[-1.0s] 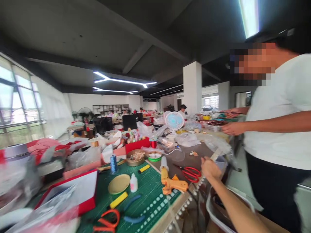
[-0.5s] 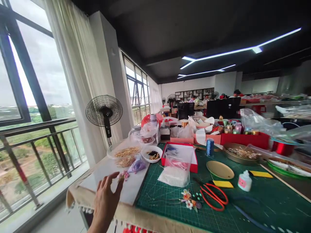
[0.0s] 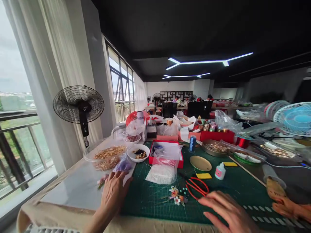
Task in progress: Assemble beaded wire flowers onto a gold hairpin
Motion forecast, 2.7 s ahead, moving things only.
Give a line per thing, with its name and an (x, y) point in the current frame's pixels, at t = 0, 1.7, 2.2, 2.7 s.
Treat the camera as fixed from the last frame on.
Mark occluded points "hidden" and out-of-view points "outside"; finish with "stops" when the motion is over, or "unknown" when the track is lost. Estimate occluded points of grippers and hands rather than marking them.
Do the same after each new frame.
gold hairpin with beaded flowers: (176, 197) outside outside outside

